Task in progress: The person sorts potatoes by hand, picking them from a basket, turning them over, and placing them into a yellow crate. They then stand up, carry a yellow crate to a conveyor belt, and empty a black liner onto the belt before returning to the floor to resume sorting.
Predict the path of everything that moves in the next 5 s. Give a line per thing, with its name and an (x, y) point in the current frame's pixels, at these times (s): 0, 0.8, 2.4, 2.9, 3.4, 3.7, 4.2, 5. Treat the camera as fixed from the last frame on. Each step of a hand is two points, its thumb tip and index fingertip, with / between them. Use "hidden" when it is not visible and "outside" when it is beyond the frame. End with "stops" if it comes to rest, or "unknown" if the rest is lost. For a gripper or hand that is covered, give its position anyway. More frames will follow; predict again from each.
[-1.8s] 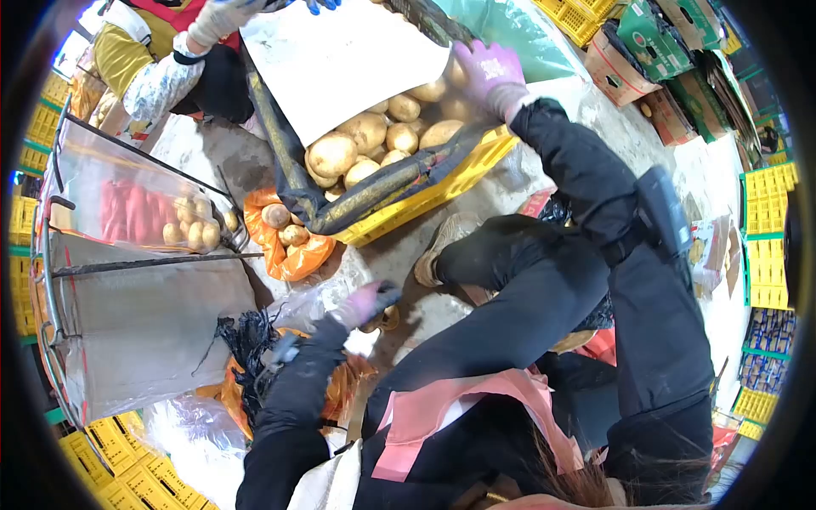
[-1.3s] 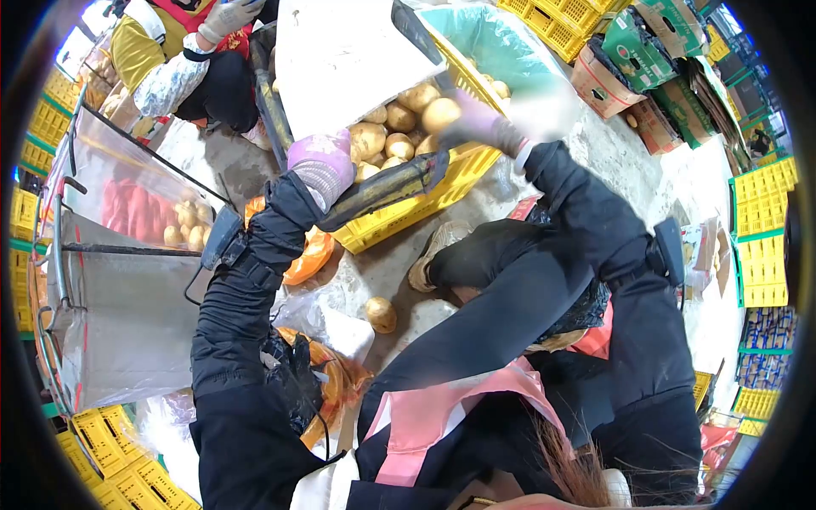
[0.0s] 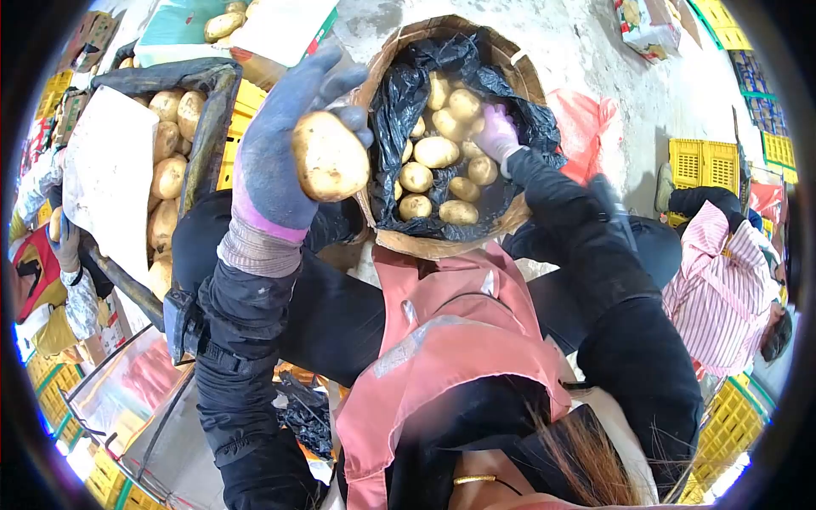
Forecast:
large pale potato: (330, 156) (440, 218) (401, 121) (191, 50) (312, 66) (293, 67) (330, 62) (359, 64)
round pale potato: (479, 126) (498, 160) hidden hidden hidden hidden hidden hidden
cardboard basket lined with black plastic: (453, 138) (453, 138) (473, 124) (492, 117) (457, 128) (450, 105) (447, 140) (447, 140)
left hand: (307, 83)/(340, 54) (520, 203)/(506, 125) (388, 88)/(394, 90) outside outside outside outside outside
right hand: (474, 133)/(484, 108) (535, 137)/(500, 114) (553, 45)/(531, 42) (657, 22)/(653, 11) (428, 11)/(416, 17) outside (423, 115)/(420, 103) (445, 112)/(453, 102)

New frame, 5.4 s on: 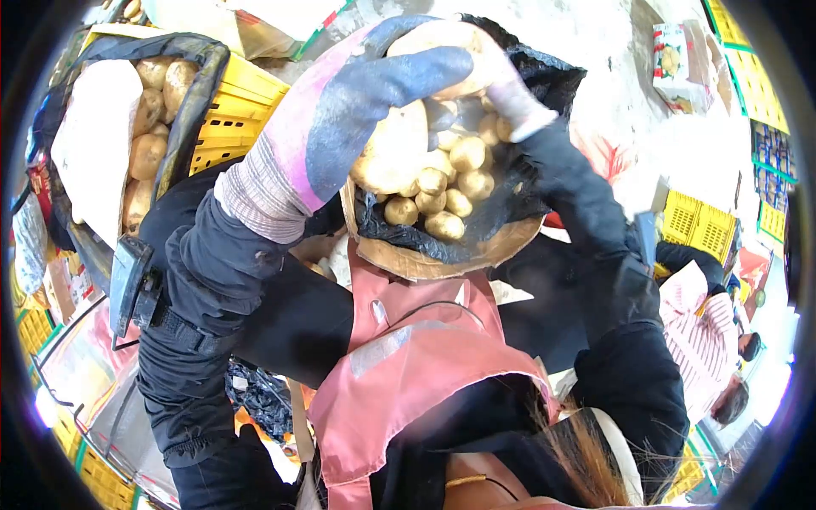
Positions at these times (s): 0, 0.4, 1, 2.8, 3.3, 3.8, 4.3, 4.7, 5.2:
large pale potato: (389, 147) (400, 104) (181, 502) hidden hidden hidden hidden hidden hidden
large oblong potato: (441, 54) (425, 13) (120, 494) hidden hidden hidden hidden hidden hidden
oval yellow potato: hidden hidden hidden hidden hidden (514, 31) (419, 8) (464, 156) (514, 258)
round yellow potato: hidden hidden hidden hidden hidden hidden (490, 139) (554, 176) (586, 196)
left hand: (463, 54)/(472, 24) (452, 19)/(453, 1) (126, 494)/(140, 493) (570, 55)/outside (500, 31)/outside outside/(512, 20) (449, 28)/outside (502, 97)/(516, 99) (590, 243)/(587, 154)
right hand: (457, 47)/(444, 62) (423, 93)/(433, 86) (594, 177)/(521, 86) (623, 47)/(627, 44) (477, 91)/(488, 77) (530, 24)/(495, 48) (486, 150)/(479, 145) (585, 195)/(547, 150) (598, 232)/(604, 158)

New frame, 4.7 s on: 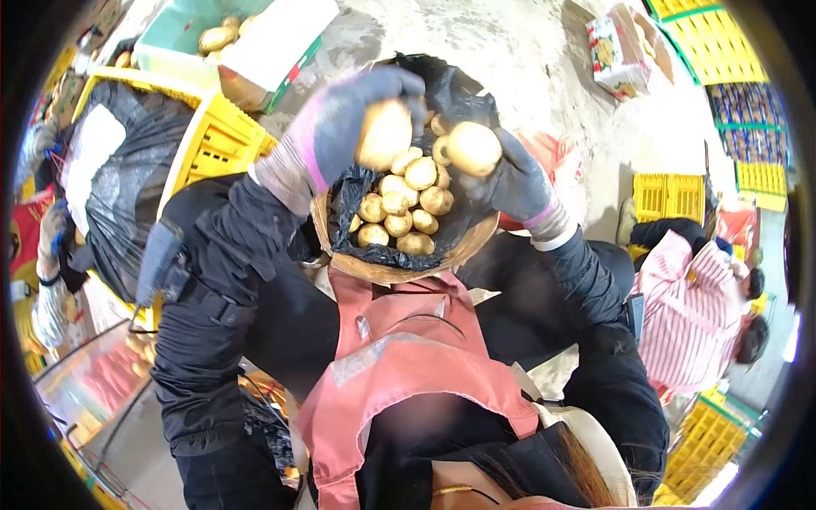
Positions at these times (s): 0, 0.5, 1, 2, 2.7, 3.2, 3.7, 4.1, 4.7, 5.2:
oval yellow potato: (383, 134) (434, 198) hidden hidden hidden hidden hidden hidden hidden hidden
round yellow potato: (473, 149) (485, 141) (479, 162) (446, 239) (420, 203) hidden hidden hidden hidden hidden
left hand: (395, 84)/(415, 89) (489, 165)/(482, 115) (487, 166)/(491, 136) (452, 278)/(451, 217) (144, 323)/(119, 309) (164, 281)/(148, 267) (166, 288)/(158, 266) (235, 190)/(235, 172) outside (722, 460)/(717, 449)
right hand: (501, 155)/(464, 132) (506, 167)/(500, 115) (511, 147)/(498, 133) (470, 193)/(405, 193) (434, 183)/(398, 190) (412, 244)/(419, 241) (407, 235)/(411, 223) (640, 230)/(617, 236) outside outside

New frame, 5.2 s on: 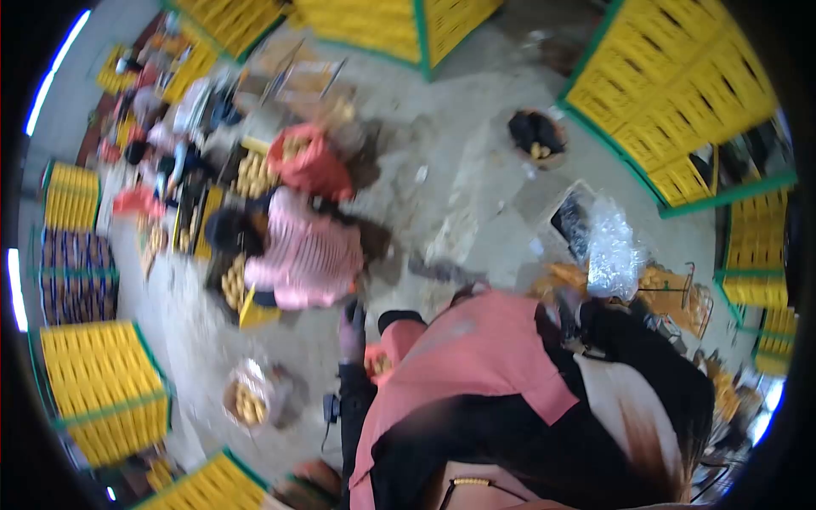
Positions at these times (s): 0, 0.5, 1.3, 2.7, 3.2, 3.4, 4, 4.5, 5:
left hand: (362, 309)/(356, 300) (338, 269)/(340, 270) (466, 6)/(471, 5) outside outside outside outside outside outside
right hand: (552, 291)/(550, 296) (532, 296)/(530, 302) (540, 182)/(535, 185) outside outside outside outside outside outside

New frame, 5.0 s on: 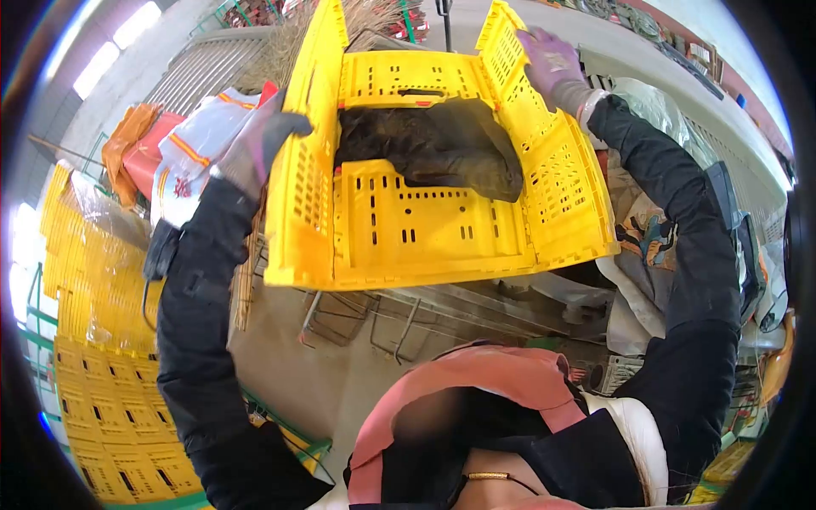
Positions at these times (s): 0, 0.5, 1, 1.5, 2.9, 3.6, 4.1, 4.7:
yellow folding crate: (433, 178) (441, 182) (457, 180) (445, 174) outside outside hidden hidden
black fabric crate liner: (440, 147) (383, 127) (426, 187) (428, 156) outside outside outside hidden
left hand: (302, 128)/(313, 93) (320, 108)/(321, 71) (351, 109)/(351, 60) (338, 123)/(346, 71) outside outside outside unknown
right hand: (516, 66)/(517, 44) (374, 165)/(400, 147) (386, 115)/(386, 104) (428, 55)/(405, 46) outside outside unknown

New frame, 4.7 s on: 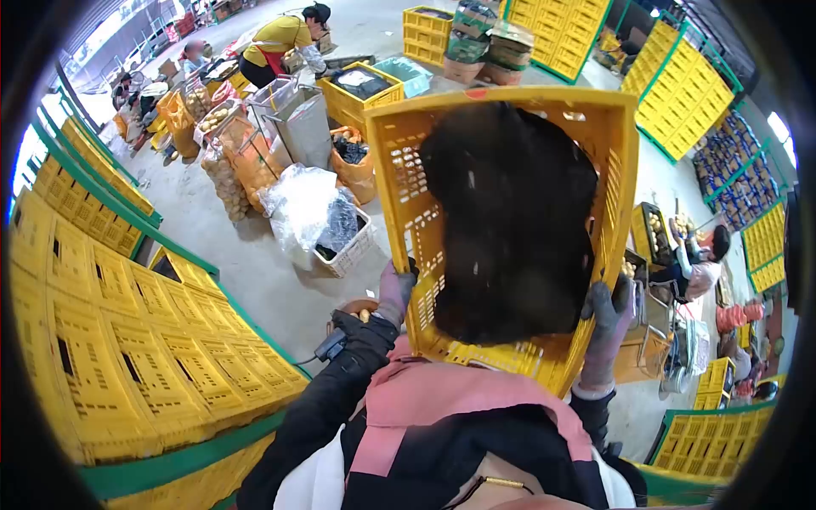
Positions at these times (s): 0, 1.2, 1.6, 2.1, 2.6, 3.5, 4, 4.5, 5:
yellow folding crate: (500, 236) (493, 50) (491, 49) (471, 74) (455, 74) (367, 102) (378, 114) stops
black fabric crate liner: (510, 223) (487, 44) (489, 47) (469, 71) (453, 70) (368, 97) (374, 106) stops
left hand: (415, 273)/(412, 261) (464, 52)/(455, 53) (463, 60)/(458, 60) (448, 90)/(447, 89) (439, 93)/(440, 92) (353, 107)/(350, 108) (379, 110)/(376, 107) (358, 101)/(361, 102) (368, 103)/(366, 102)
right hand: (597, 284)/(601, 273) (537, 49)/(537, 54) (533, 48)/(533, 52) (489, 62)/(491, 64) (478, 65)/(482, 63) (377, 75)/(377, 74) (394, 114)/(387, 114) (394, 82)/(395, 80) (390, 100)/(387, 98)

